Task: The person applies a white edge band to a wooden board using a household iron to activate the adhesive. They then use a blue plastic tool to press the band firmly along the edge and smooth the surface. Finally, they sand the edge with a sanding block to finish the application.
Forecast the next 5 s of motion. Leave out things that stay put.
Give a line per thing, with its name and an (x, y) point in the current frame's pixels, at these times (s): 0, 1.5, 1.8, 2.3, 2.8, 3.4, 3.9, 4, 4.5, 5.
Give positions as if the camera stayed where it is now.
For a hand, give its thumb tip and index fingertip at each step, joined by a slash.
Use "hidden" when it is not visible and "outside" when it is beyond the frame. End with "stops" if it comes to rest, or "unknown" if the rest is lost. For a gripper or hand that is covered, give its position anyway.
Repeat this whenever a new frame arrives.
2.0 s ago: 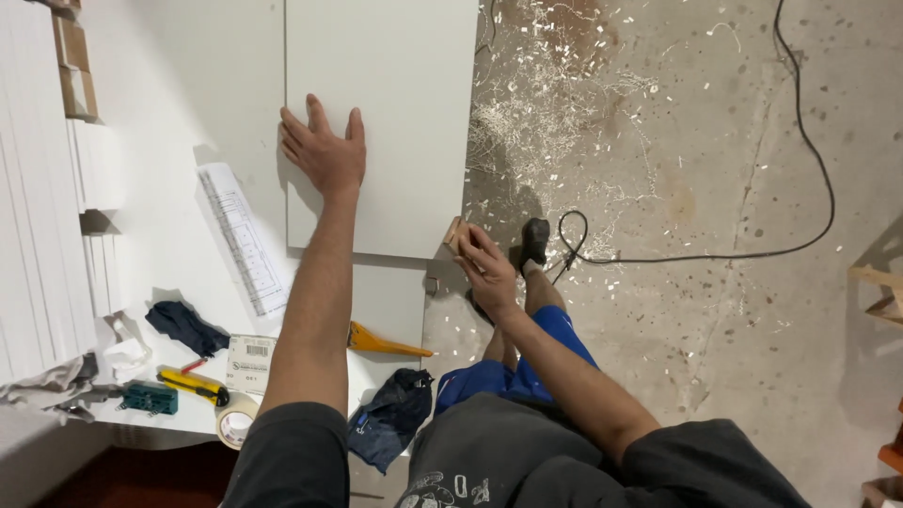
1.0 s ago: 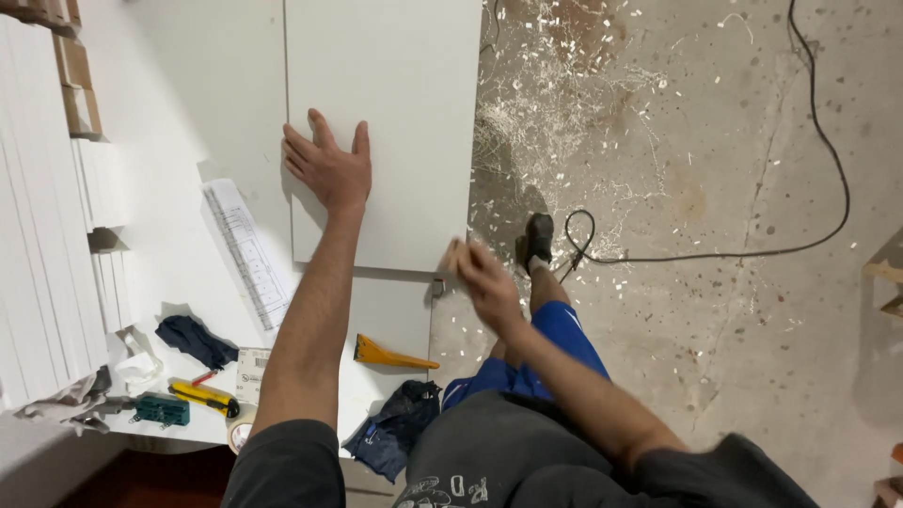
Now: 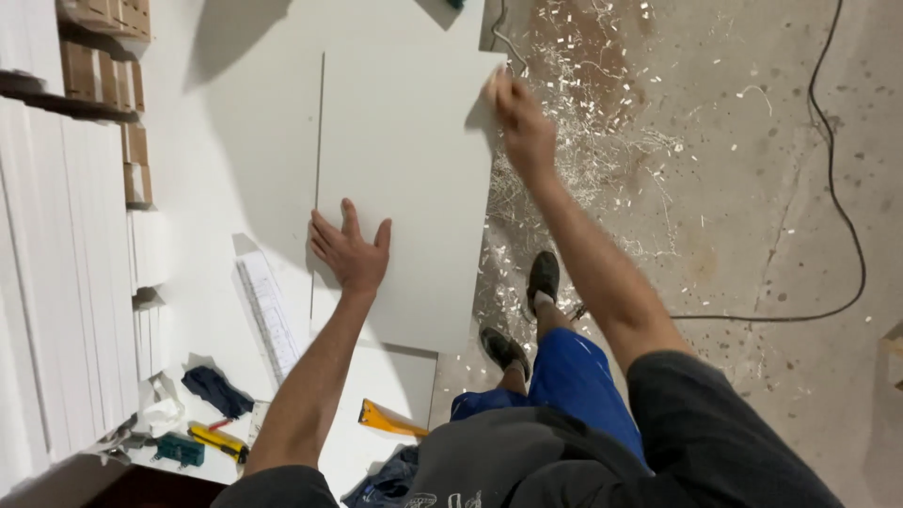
small brown sanding block: (495, 85) (478, 177) (460, 328) (460, 313) (458, 314) (479, 133) (424, 413) (408, 415) (413, 394) (413, 394)
orange plastic scraper: (388, 421) (388, 421) (388, 421) (388, 421) (388, 421) (388, 421) (388, 421) (388, 421) (389, 435) (450, 383)
right hand: (488, 135)/(486, 114) (490, 212)/(479, 193) (462, 340)/(457, 330) (465, 338)/(463, 326) (465, 319)/(460, 315) (486, 150)/(479, 134) (430, 419)/(422, 413) (415, 430)/(409, 422) (399, 441)/(400, 431) (450, 380)/(442, 380)

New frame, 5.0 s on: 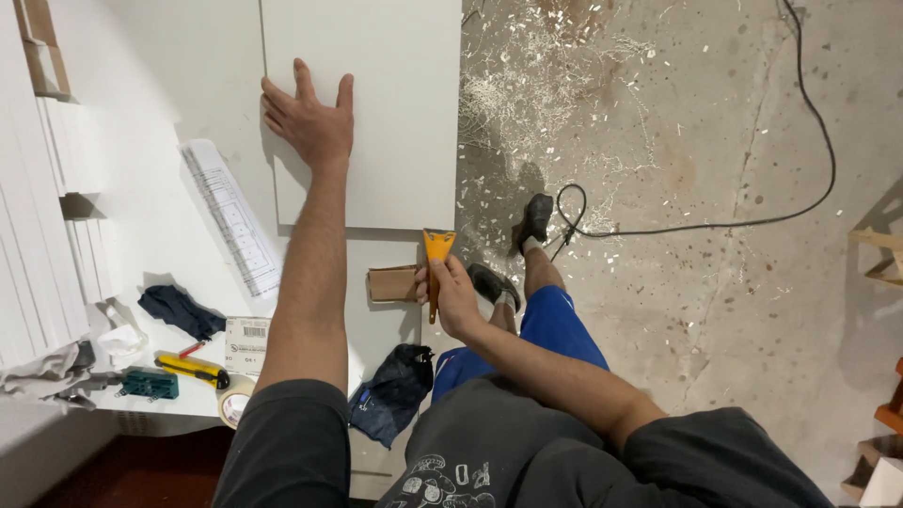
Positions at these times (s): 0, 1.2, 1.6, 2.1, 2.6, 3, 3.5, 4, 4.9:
small brown sanding block: (394, 285) (394, 285) (394, 285) (394, 285) (394, 285) (394, 285) (382, 270) (472, 196) (451, 126)
orange plastic scraper: (436, 264) (455, 22) outside outside (461, 200) (375, 322) (384, 325) stops
left hand: (346, 76)/(297, 63) (352, 70)/(297, 51) (350, 67)/(298, 48) (343, 76)/(308, 55) (440, 176)/(437, 177) (283, 310)/(284, 325) (307, 265)/(292, 274) (387, 119)/(347, 90) (398, 115)/(351, 80)
right hand: (435, 258)/(427, 260) outside/(448, 11) outside outside (465, 219)/(460, 185) (382, 331)/(373, 326) (394, 290)/(388, 271) (473, 223)/(475, 196) (457, 158)/(450, 137)

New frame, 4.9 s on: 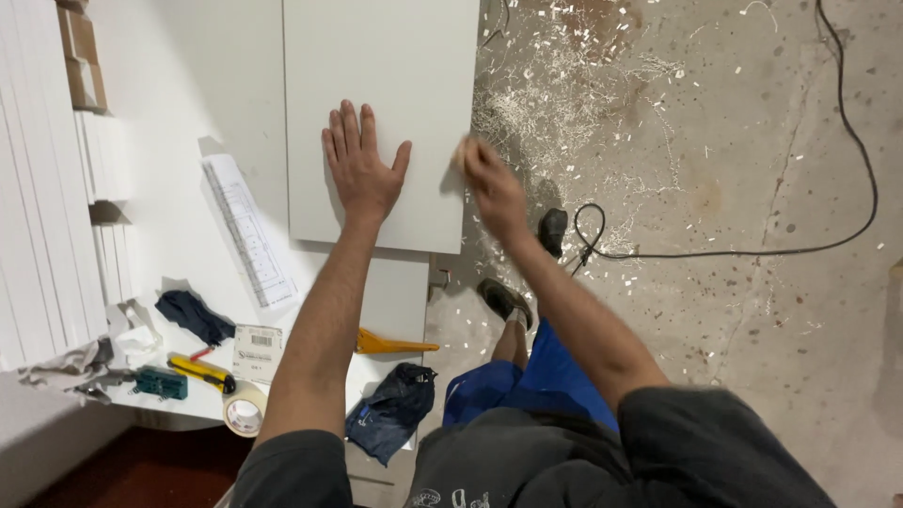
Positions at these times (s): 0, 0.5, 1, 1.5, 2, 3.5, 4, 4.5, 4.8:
small brown sanding block: (461, 155) (452, 213) (458, 207) (463, 118) (452, 131) outside outside (443, 172) (444, 186)
left hand: (410, 144)/(365, 108) (410, 142)/(366, 105) (411, 140)/(375, 101) (413, 149)/(381, 106) (415, 153)/(382, 108) (415, 154)/(384, 107) (415, 155)/(385, 113) stops
right hand: (465, 187)/(459, 167) (455, 224)/(448, 209) (457, 208)/(454, 188) (461, 124)/(462, 100) (453, 142)/(445, 122) outside outside (441, 224)/(433, 207) (441, 211)/(439, 207)

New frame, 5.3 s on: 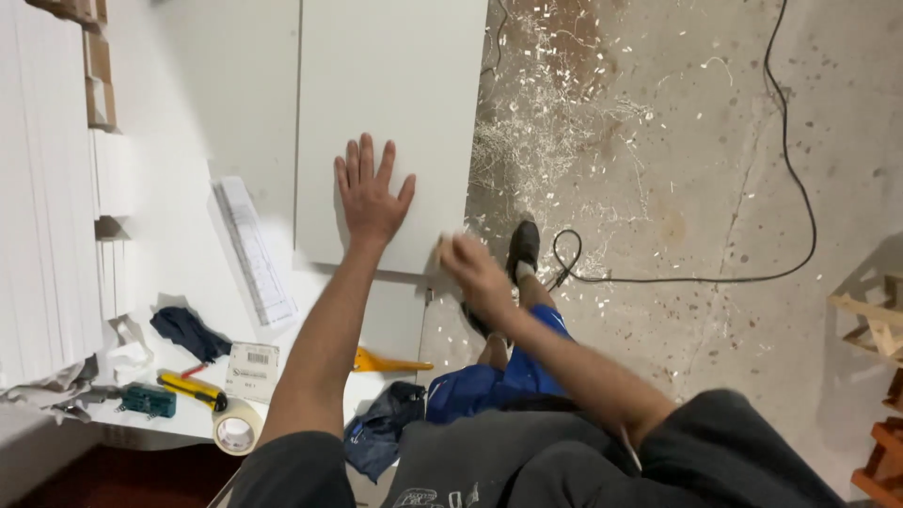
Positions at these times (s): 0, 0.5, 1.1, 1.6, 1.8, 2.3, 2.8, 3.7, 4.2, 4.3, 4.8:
small brown sanding block: (443, 251) outside (455, 179) (384, 330) (397, 329) stops
left hand: (413, 176)/(392, 142) (414, 180)/(393, 144) (407, 180)/(387, 149) (389, 169)/(363, 146) (378, 171)/(366, 150) (375, 168)/(365, 146) (377, 164)/(367, 143) (379, 175)/(369, 153) (381, 173)/(371, 151) (381, 172)/(371, 150) (380, 168)/(371, 144)
right hand: (451, 259)/(440, 244) outside (457, 190)/(450, 175) (385, 350)/(378, 339) (393, 315)/(386, 296) (414, 103)/(429, 50) outside (477, 286)/(477, 297) (459, 230)/(462, 227) (475, 194)/(476, 194) (470, 82)/(477, 87)

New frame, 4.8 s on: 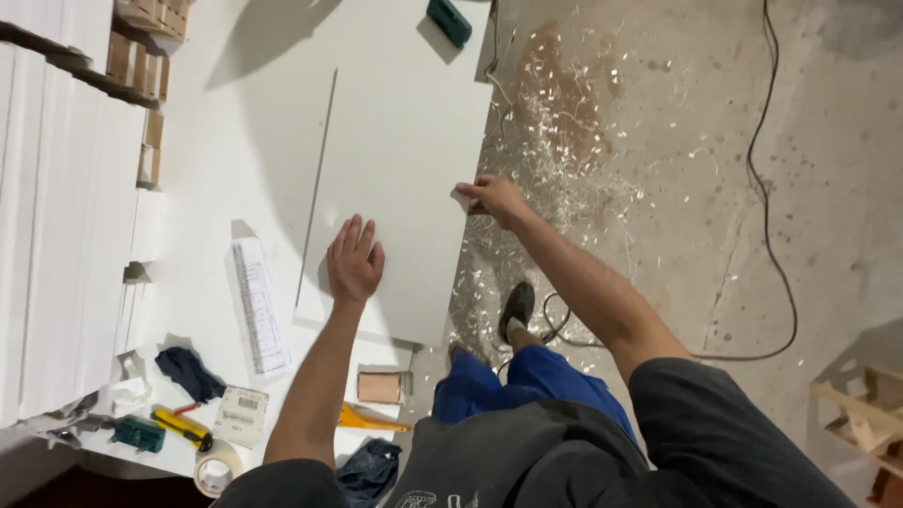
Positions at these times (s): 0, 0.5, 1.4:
left hand: (378, 243)/(373, 222) (373, 239)/(370, 217) (454, 259)/(470, 273)
right hand: (464, 179)/(470, 181) (493, 78)/(494, 87) (467, 134)/(478, 144)

